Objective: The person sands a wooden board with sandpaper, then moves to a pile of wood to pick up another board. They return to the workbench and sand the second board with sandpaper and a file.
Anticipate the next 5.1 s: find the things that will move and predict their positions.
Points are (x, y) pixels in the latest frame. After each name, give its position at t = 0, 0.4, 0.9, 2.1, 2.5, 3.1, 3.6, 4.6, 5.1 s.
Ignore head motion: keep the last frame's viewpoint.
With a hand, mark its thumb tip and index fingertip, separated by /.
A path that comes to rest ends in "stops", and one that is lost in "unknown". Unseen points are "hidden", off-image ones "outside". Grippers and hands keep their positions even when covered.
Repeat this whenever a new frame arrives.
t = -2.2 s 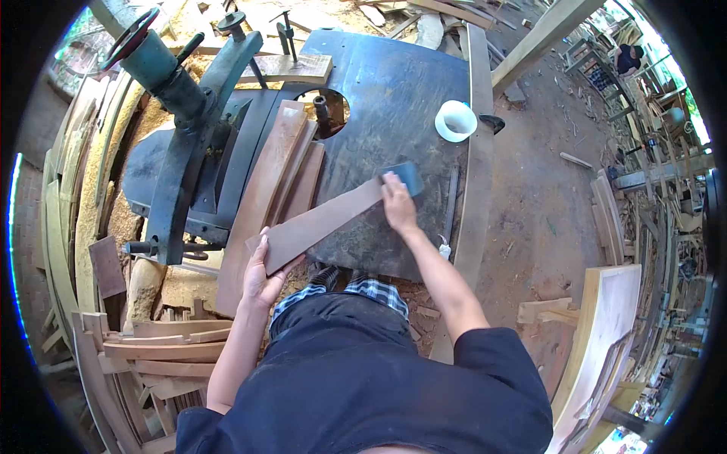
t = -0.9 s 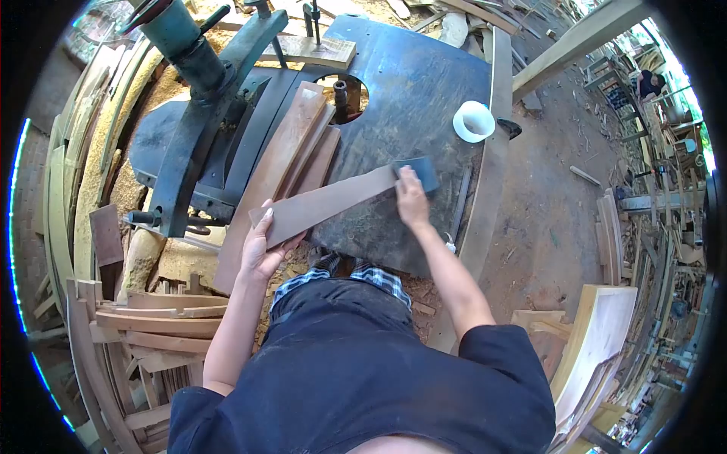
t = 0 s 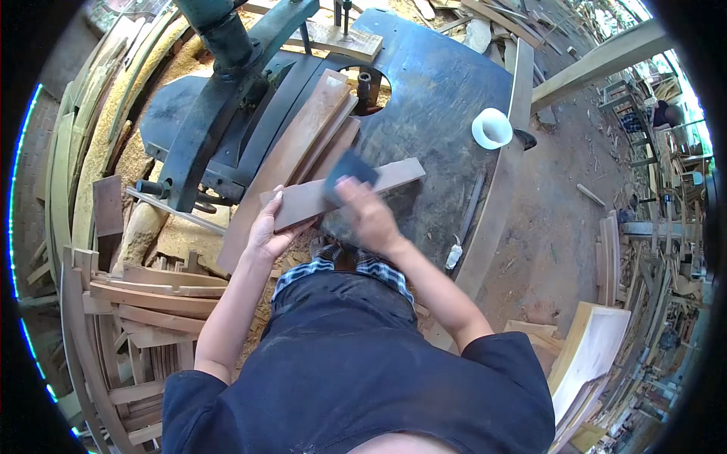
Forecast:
short tapered wooden board: (338, 192) (339, 193) (334, 170) (355, 184) (355, 185) (364, 192) (337, 168) stops
dark sandpaper sheet: (349, 178) (345, 186) (446, 187) (429, 267) (433, 229) (421, 232) stops
left hand: (278, 194)/(283, 184) (276, 194)/(278, 185) (272, 179)/(273, 166) (316, 218)/(321, 212) (323, 217)/(335, 219) (334, 240)/(342, 219) (266, 215)/(253, 178) (265, 206)/(251, 184) (259, 210)/(253, 191)
right hand: (349, 210)/(344, 183) (341, 214)/(340, 189) (428, 190)/(434, 178) (417, 270)/(424, 264) (402, 241)/(420, 222) (357, 220)/(344, 218) (327, 199)/(321, 199) (316, 206)/(330, 222) (320, 227)/(324, 229)

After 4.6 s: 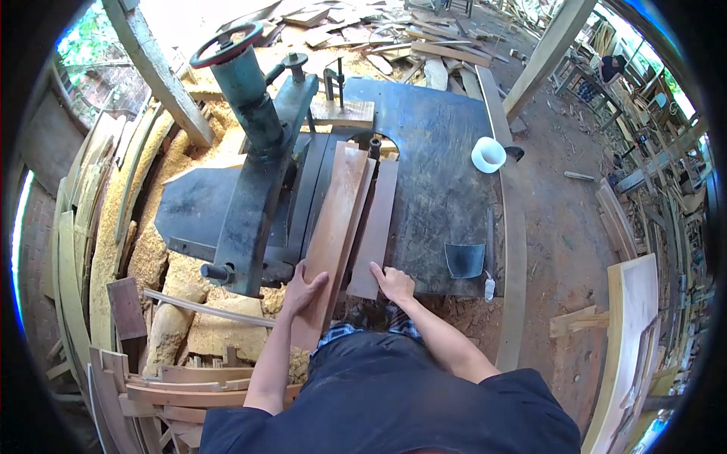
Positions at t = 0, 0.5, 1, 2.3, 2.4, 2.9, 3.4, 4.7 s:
short tapered wooden board: (376, 227) (390, 178) stops
pair of long wooden boards: (335, 233) (334, 234) (332, 240) (384, 242) (383, 243) (384, 241) stops
left hand: (327, 275)/(301, 260) (321, 281)/(303, 267) (316, 305)/(317, 306) (397, 304)/(395, 312) (396, 305)/(395, 312) (384, 328)/(375, 331) (367, 215)/(344, 201) (366, 213)/(348, 203)
right hand: (373, 264)/(384, 277) (381, 282)/(381, 284) (419, 353)/(417, 349) (439, 349)/(441, 339) (426, 330)/(432, 316) (412, 310)/(427, 300) (412, 316)/(427, 299) (414, 309)/(421, 290)

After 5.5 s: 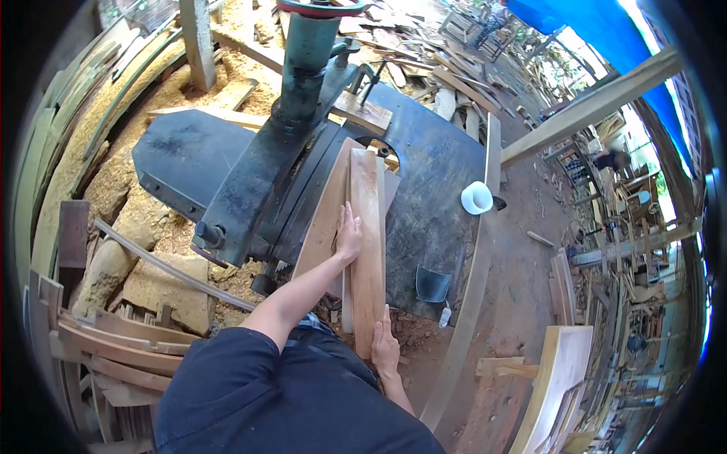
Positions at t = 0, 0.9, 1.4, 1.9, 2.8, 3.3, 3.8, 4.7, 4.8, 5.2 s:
pair of long wooden boards: (368, 247) (366, 248) (365, 251) (368, 251) (365, 253) (363, 250) (369, 253) (373, 264) (370, 260) (369, 279)
left hand: (359, 217)/(346, 202) (357, 218)/(341, 206) (356, 219)/(345, 202) (352, 217)/(345, 200) (356, 218)/(345, 202) (356, 223)/(347, 205) (354, 193)/(355, 200) (381, 195)/(377, 192) (373, 195)/(372, 196) (357, 222)/(369, 208)
right hand: (377, 324)/(389, 306) (377, 331)/(399, 321) (378, 334)/(401, 325) (375, 336)/(397, 328) (378, 332)/(397, 319) (371, 332)/(397, 320) (369, 307)/(393, 302) (380, 305)/(371, 308) (381, 305)/(368, 311) (378, 333)/(366, 332)

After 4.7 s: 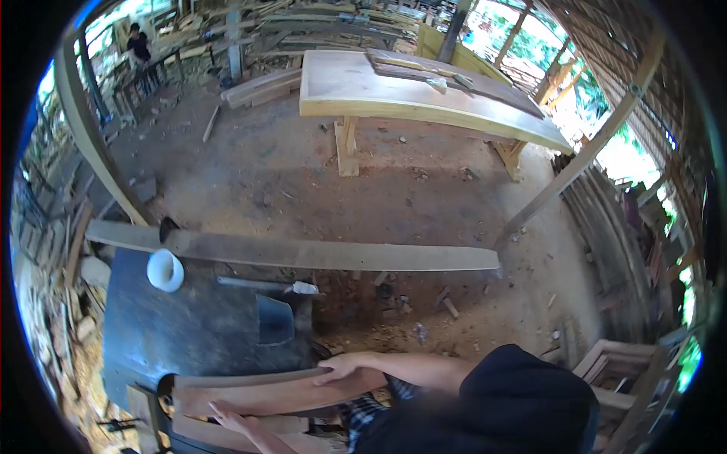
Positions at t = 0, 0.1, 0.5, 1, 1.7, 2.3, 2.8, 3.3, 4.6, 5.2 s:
pair of long wooden boards: (278, 393) (275, 393) (296, 401) (389, 359) (520, 313) (541, 285) (540, 263) (567, 271) (616, 269) (624, 272)
left hand: (210, 406)/(208, 401) (213, 405)/(213, 399) (250, 432)/(229, 416) (306, 378)/(308, 374) (476, 274)/(478, 273) (511, 234)/(520, 239) (508, 215)/(508, 226) (553, 223)/(546, 236) (610, 240)/(608, 251) (620, 244)/(615, 253)
right hand: (316, 386)/(320, 372) (316, 384)/(325, 374) (347, 385)/(347, 375) (448, 333)/(437, 335) (553, 323)/(547, 324) (567, 318)/(562, 324) (572, 298)/(568, 305) (584, 294)/(581, 303) (624, 281)/(619, 290) (634, 280)/(629, 287)

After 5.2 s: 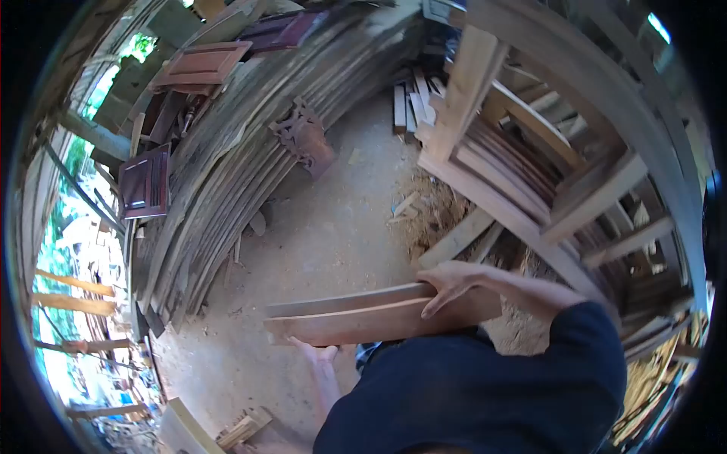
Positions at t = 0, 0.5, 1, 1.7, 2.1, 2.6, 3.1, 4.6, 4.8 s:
pair of long wooden boards: (375, 316) (337, 202) (371, 155) (376, 117) (390, 100) (399, 114) (402, 123) stops
long curved wooden board: hidden hidden hidden hidden (432, 68) (432, 68) (432, 68) (436, 60) (423, 36)
left hand: (285, 338)/(307, 323) (302, 189)/(296, 161) (352, 113)/(365, 116) (372, 86)/(373, 105) (387, 75)/(392, 87) (397, 91)/(399, 104) (401, 103)/(403, 110) (393, 98)/(395, 103) (387, 89)/(389, 91)
right hand: (428, 319)/(423, 284) (351, 189)/(375, 182) (363, 129)/(381, 145) (368, 66)/(365, 81) (384, 62)/(389, 73) (401, 89)/(409, 98) (416, 116)/(421, 116) (431, 54)/(440, 47) (418, 39)/(426, 31)

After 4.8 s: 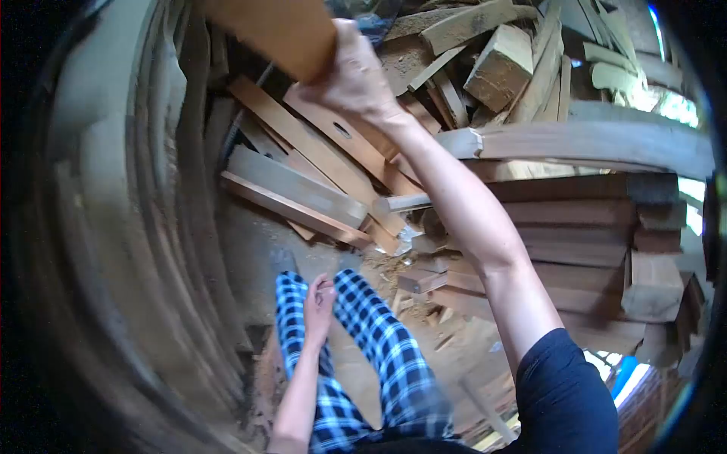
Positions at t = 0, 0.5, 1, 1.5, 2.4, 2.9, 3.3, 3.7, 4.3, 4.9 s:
long curved wooden board: (304, 51) (168, 294) (211, 285) (201, 297) (289, 324) (483, 395) (534, 378) (544, 373) (543, 358) (553, 363)
wooden board with dark knot: (350, 138) (350, 138) (350, 138) (354, 119) (411, 453) (475, 409) (469, 423) (450, 431) (444, 429) (479, 406)
left hand: (332, 290)/(322, 273) (203, 280)/(182, 259) (212, 271)/(191, 261) (211, 274)/(191, 266) (348, 341)/(300, 311) (466, 415)/(460, 399) (494, 397)/(488, 387) (516, 394)/(516, 387) (526, 375)/(524, 371) (541, 376)/(541, 371)
right hand: (300, 84)/(321, 28) (169, 295)/(156, 180) (359, 160)/(369, 131) (353, 142)/(367, 118) (465, 380)/(547, 330) (464, 424)/(486, 403) (455, 434)/(467, 427) (442, 433)/(446, 434) (444, 421)/(439, 426) (477, 405)/(472, 407)

